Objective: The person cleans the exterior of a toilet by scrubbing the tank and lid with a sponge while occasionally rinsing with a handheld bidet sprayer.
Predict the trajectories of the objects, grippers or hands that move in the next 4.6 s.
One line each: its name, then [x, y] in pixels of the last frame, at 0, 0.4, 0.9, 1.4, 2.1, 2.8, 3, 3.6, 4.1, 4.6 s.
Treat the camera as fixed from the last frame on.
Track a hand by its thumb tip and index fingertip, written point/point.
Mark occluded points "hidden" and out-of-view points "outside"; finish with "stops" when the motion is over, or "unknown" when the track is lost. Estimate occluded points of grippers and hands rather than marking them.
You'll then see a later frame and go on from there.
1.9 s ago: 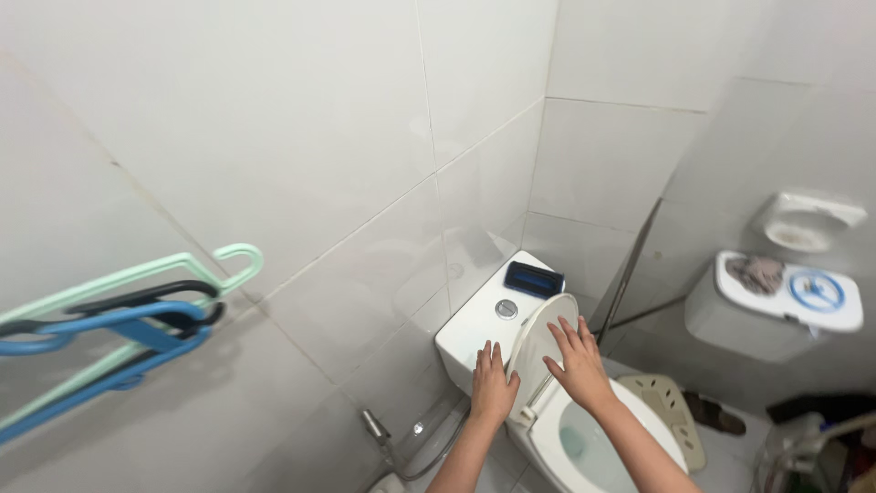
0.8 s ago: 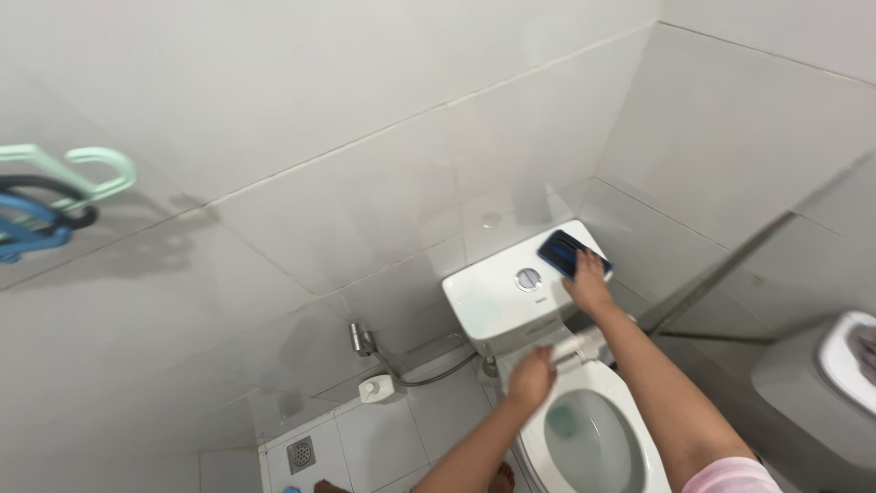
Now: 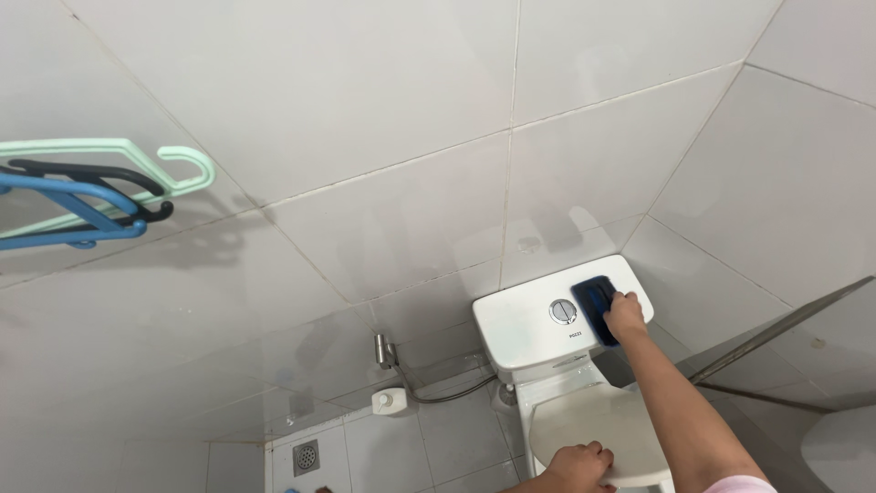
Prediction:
blue scrub sponge with black handle: [600, 310] [590, 308] [541, 317] [450, 335] [422, 353] [446, 349] [463, 343] [508, 366] [503, 349] [546, 300]
metal handheld bidet sprayer: [383, 351] [383, 351] [383, 351] [377, 337] [381, 345] [386, 330] [404, 317] [425, 339] [430, 342] [444, 324]
white toilet seat lid: [600, 435] [603, 438] [622, 464] stops
left hand: [610, 492]/[603, 464] outside/[606, 475] [499, 394]/[493, 377] [401, 359]/[389, 342] [395, 362]/[386, 334] [398, 342]/[392, 326] [417, 332]/[413, 319] [428, 338]/[435, 358] [430, 341]/[436, 361] [440, 329]/[450, 349]
right hand: [605, 311]/[613, 296] [594, 309]/[607, 296] [542, 318]/[554, 311] [455, 332]/[465, 327] [429, 352]/[439, 346] [452, 350]/[460, 347] [469, 347]/[478, 346] [521, 358]/[520, 360] [514, 341]/[515, 342] [554, 289]/[553, 298]

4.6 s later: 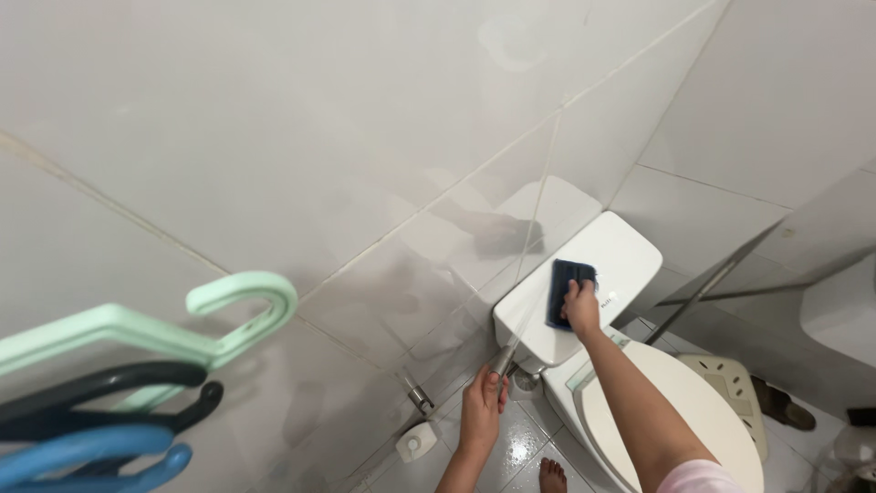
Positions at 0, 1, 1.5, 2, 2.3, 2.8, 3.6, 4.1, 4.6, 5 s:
blue scrub sponge with black handle: [571, 293] [581, 337] [571, 362] [595, 283] [618, 285] [613, 270] [603, 260] [576, 299] [549, 362] [621, 294]
metal handheld bidet sprayer: [502, 363] [542, 347] [571, 344] [568, 333] [559, 335] [569, 330] [552, 340] [533, 364] [526, 387] [526, 381]
left hand: [497, 369]/[509, 387] [541, 347]/[555, 366] [565, 342]/[580, 365] [569, 332]/[580, 355] [548, 331]/[568, 359] [547, 324]/[577, 357] [526, 335]/[564, 361] [508, 357]/[544, 387] [499, 378]/[532, 411] [499, 374]/[534, 406]
right hand: [571, 279]/[570, 287] [582, 328]/[579, 327] [580, 338]/[573, 335] [596, 269]/[593, 269] [621, 271]/[616, 271] [614, 257]/[611, 252] [601, 241]/[603, 245] [577, 286]/[572, 285] [540, 355]/[541, 350] [624, 271]/[624, 279]

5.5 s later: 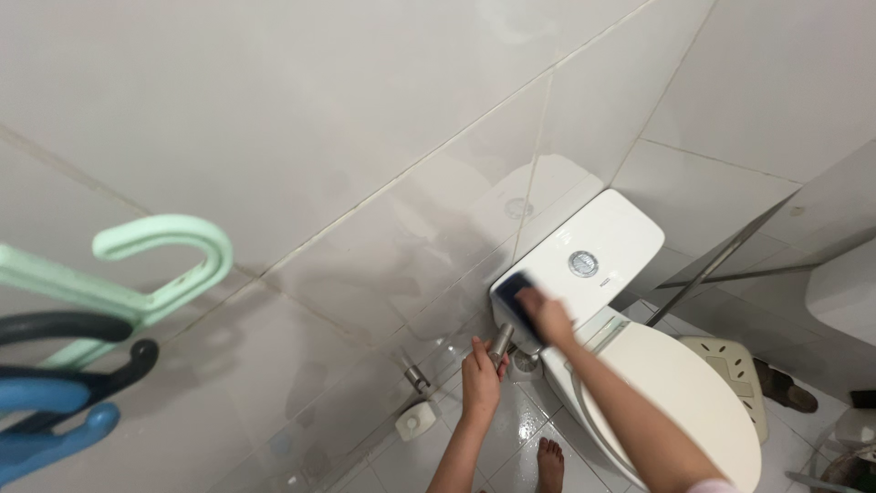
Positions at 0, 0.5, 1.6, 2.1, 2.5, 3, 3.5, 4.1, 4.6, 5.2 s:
blue scrub sponge with black handle: [524, 310] [513, 316] [594, 234] [661, 259] [579, 281] [614, 282] [587, 278] [579, 293] [538, 310] [607, 297]
metal handheld bidet sprayer: [501, 342] [498, 306] [574, 291] [596, 301] [589, 307] [567, 340] [551, 345] [558, 332] [549, 371] [556, 381]
left hand: [478, 336]/[507, 365] [479, 299]/[506, 331] [555, 285]/[571, 293] [578, 293]/[602, 313] [570, 303]/[596, 330] [548, 333]/[568, 347] [532, 335]/[554, 365] [540, 328]/[564, 357] [541, 385]/[547, 377] [556, 402]/[550, 383]
right hand: [525, 296]/[523, 293] [505, 320]/[499, 320] [589, 218]/[596, 216] [664, 239]/[663, 247] [579, 274]/[573, 270] [617, 266]/[619, 267] [587, 261]/[594, 261] [579, 280]/[576, 279] [547, 311]/[544, 303] [626, 302]/[619, 298]

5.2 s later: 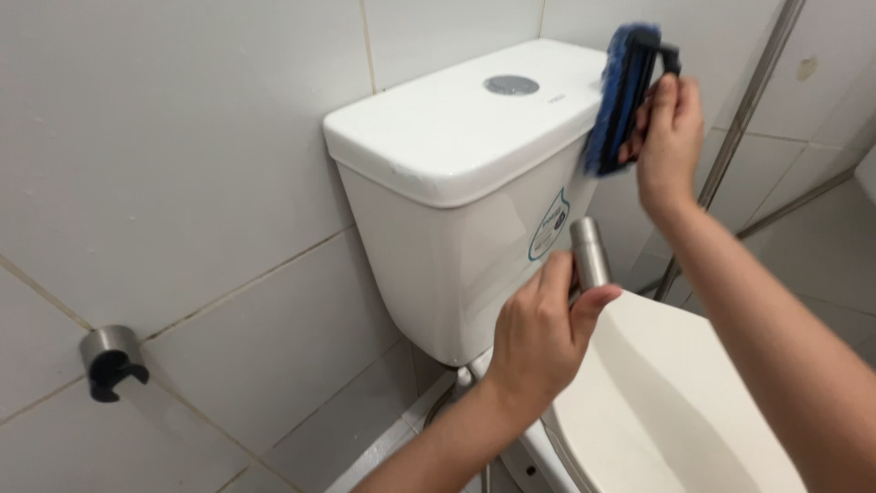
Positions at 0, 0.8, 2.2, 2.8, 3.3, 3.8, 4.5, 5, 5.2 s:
blue scrub sponge with black handle: [624, 99] [566, 203] [497, 238] [469, 273] [465, 327] [513, 243] [549, 264] [555, 218] [622, 154]
metal handheld bidet sprayer: [590, 257] [524, 333] [349, 356] [344, 353] [354, 343] [416, 354] [498, 337] [549, 332] [541, 326]
left hand: [612, 292]/[575, 294] [495, 374]/[516, 348] [303, 388]/[371, 372] [301, 374]/[369, 379] [311, 362]/[377, 373] [377, 374]/[432, 382] [467, 358]/[510, 364] [545, 362]/[556, 358] [531, 351]/[545, 358]
right hand: [666, 73]/[646, 97] [590, 217]/[583, 217] [432, 276]/[444, 243] [441, 306]/[432, 278] [449, 349]/[436, 335] [511, 280]/[513, 260] [558, 294]/[550, 277] [574, 237]/[573, 219] [649, 158]/[644, 144]

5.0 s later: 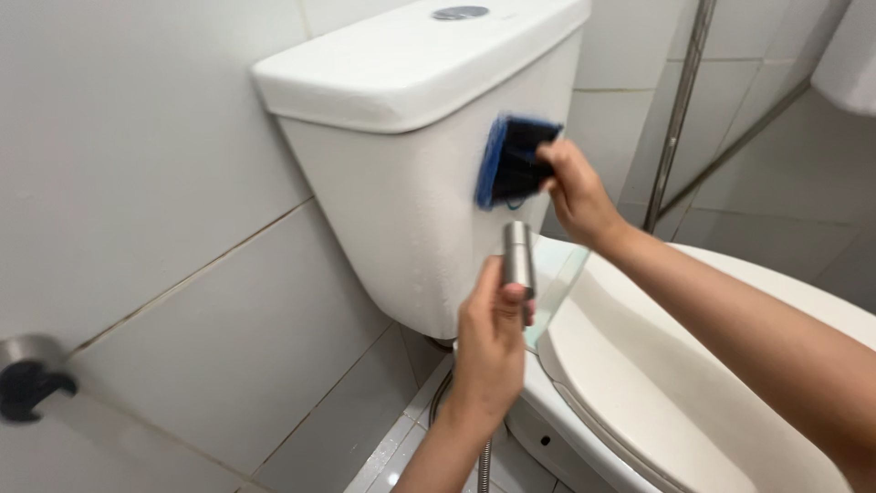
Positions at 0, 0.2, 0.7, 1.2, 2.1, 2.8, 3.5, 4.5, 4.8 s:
blue scrub sponge with black handle: [517, 160] [579, 85] [537, 132] [496, 216] [602, 237] [580, 262] [587, 244] [576, 290] [597, 240]
metal handheld bidet sprayer: [517, 260] [508, 256] [503, 269] [486, 277] [472, 315] [485, 310] [511, 313] [505, 314] [520, 314]
left hand: [512, 285]/[533, 294] [497, 277]/[520, 296] [488, 290]/[514, 309] [472, 301]/[500, 316] [440, 310]/[489, 354] [458, 304]/[500, 350] [483, 299]/[523, 341] [476, 302]/[518, 341] [493, 300]/[524, 348]
right hand: [541, 178]/[536, 157] [607, 83]/[600, 72] [573, 134]/[558, 128] [534, 238]/[525, 223] [564, 205]/[578, 197] [547, 247]/[558, 237] [552, 237]/[566, 231] [537, 280]/[534, 270] [562, 232]/[575, 221]

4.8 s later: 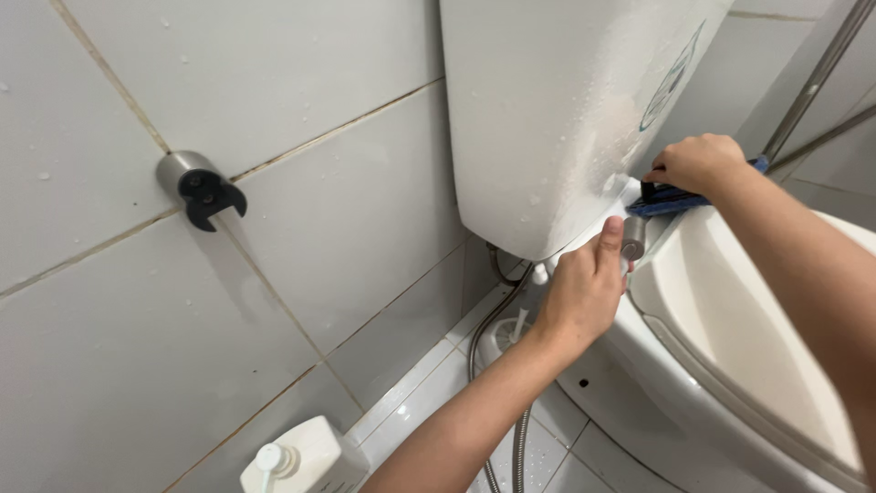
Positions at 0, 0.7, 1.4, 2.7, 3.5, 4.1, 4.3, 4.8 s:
blue scrub sponge with black handle: [682, 196] [654, 234] [670, 209] [687, 194] [671, 195] [638, 231] [622, 260] [605, 270]
metal handheld bidet sprayer: [632, 240] [612, 244] [605, 244] [619, 242] [588, 245] [570, 252] [562, 259] [541, 275]
left hand: [612, 219]/[623, 279] [589, 220]/[612, 265] [584, 226]/[607, 282] [597, 223]/[619, 280] [566, 227]/[591, 281] [548, 233]/[571, 288] [539, 240]/[563, 294] [518, 252]/[540, 301]
right hand: [644, 183]/[658, 174] [620, 224]/[612, 219] [630, 218]/[645, 202] [648, 186]/[663, 178] [641, 183]/[657, 180] [605, 208]/[624, 208] [584, 242]/[603, 237] [569, 309]/[563, 283]

